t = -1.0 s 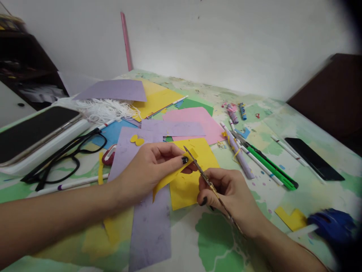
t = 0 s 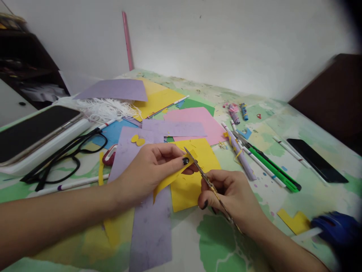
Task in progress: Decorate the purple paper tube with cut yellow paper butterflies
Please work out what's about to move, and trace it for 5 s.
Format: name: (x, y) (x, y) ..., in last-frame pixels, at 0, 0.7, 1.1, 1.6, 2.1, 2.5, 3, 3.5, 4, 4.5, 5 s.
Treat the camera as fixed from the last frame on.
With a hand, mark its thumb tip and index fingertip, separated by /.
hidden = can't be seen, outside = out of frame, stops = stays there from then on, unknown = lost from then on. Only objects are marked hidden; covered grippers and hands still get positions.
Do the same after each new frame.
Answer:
gold-handled scissors: (206, 180) (228, 159) (221, 161) (219, 162) (223, 160) (219, 152) stops
wide yellow paper strip: (169, 180) (162, 158) (157, 161) (149, 166) stops
small yellow paper piece: (193, 154) (187, 150) (191, 152) (195, 155) (204, 157) (214, 172) (208, 174) (207, 171) (210, 176) stops
left hand: (191, 159)/(193, 166) (165, 158)/(163, 160) (183, 155)/(190, 157) (188, 154)/(190, 160) (200, 157)/(199, 158) (210, 173)/(208, 174) (207, 176)/(207, 176) (204, 173)/(205, 177) (207, 176)/(207, 180) (207, 177)/(208, 180) (208, 176)/(207, 177)
right hand: (189, 202)/(207, 198) (212, 163)/(218, 172) (223, 169)/(219, 162) (222, 170)/(218, 164) (228, 168)/(224, 169) (215, 176)/(210, 174) (210, 176)/(207, 178) (206, 178)/(205, 171) (206, 180)/(205, 174) stops

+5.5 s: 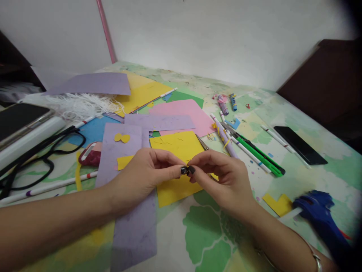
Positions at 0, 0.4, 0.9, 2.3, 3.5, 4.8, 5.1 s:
gold-handled scissors: (205, 147) (205, 147) (205, 147) (205, 147) (215, 153) (190, 162) (189, 162)
small yellow paper piece: (187, 165) (188, 169) (187, 167) (189, 169) (180, 153) hidden hidden
left hand: (187, 169)/(188, 171) (187, 172)/(189, 175) (186, 169)/(188, 170) (190, 169)/(195, 180) (177, 152)/(180, 151) (178, 147)/(185, 143) (177, 147)/(186, 143)
right hand: (192, 168)/(189, 170) (193, 174)/(192, 175) (192, 169)/(190, 169) (197, 164)/(190, 169) (214, 156)/(215, 144) (172, 173)/(190, 174) (171, 176)/(191, 175)

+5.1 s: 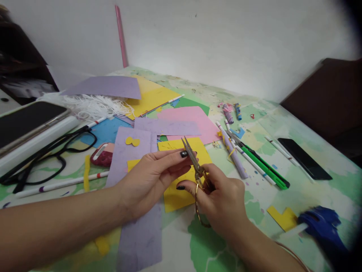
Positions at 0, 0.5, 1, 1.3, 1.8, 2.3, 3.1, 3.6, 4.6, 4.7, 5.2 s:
gold-handled scissors: (199, 169) (199, 171) (200, 171) (200, 171) (200, 172) (200, 172) (205, 167) (207, 163) (201, 174) stops
left hand: (188, 154)/(196, 151) (187, 154)/(193, 151) (187, 154)/(194, 152) (186, 154)/(193, 153) (185, 155)/(191, 154) (185, 155)/(191, 154) (191, 182)/(193, 185) (197, 174)/(199, 172) (188, 164)/(186, 152) stops
right hand: (181, 182)/(198, 182) (180, 182)/(200, 181) (182, 185)/(202, 179) (182, 185)/(203, 178) (183, 185)/(203, 179) (184, 186)/(204, 181) (190, 180)/(194, 177) (198, 171)/(202, 179) (184, 184)/(204, 186) (184, 184)/(204, 186) (185, 180)/(201, 184)

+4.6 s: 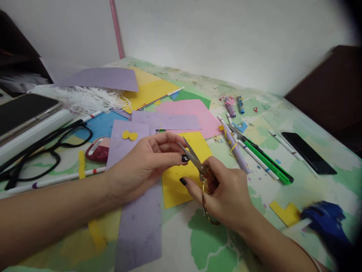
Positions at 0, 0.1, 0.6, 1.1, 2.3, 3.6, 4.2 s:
gold-handled scissors: (203, 169) (202, 169) (203, 169) (202, 170) (203, 170) (215, 160) (215, 159)
left hand: (188, 159)/(187, 146) (188, 159)/(186, 148) (189, 158)/(187, 146) (187, 158)/(186, 148) (185, 157)/(184, 146) (188, 164)/(188, 154) (197, 174)/(194, 171)
right hand: (184, 180)/(206, 182) (184, 179)/(206, 182) (186, 175)/(202, 179) (187, 175)/(202, 181) (190, 172)/(206, 181) (196, 165)/(198, 168) (197, 161)/(199, 167)

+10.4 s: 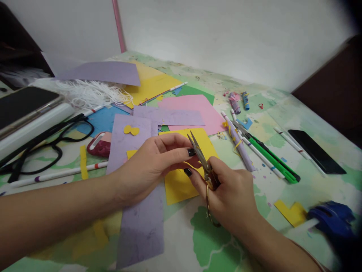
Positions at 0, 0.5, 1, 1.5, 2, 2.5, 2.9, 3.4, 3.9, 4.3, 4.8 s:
gold-handled scissors: (207, 168) (207, 168) (207, 168) (207, 168) (207, 168) (207, 169) (213, 161) (205, 158) stops
small yellow paper piece: (195, 153) (195, 153) (194, 152) (193, 151) (192, 149) (188, 150) (188, 150) (190, 152) (199, 162) (199, 165) (200, 165)
left hand: (196, 153)/(198, 150) (197, 153)/(200, 150) (194, 153)/(196, 149) (193, 151)/(195, 150) (191, 150)/(193, 149) (188, 150)/(190, 148) (186, 147)/(187, 147) (189, 153)/(191, 154) (199, 162)/(198, 165) (196, 167)/(198, 170) (197, 168)/(201, 169)
right hand: (191, 170)/(211, 185) (191, 169)/(210, 185) (190, 171)/(211, 186) (190, 169)/(212, 186) (190, 171)/(213, 186) (191, 172)/(213, 186) (197, 163)/(220, 181) (214, 170)/(204, 152) (206, 167)/(199, 164) (206, 171)/(202, 174) (208, 166)/(206, 171)

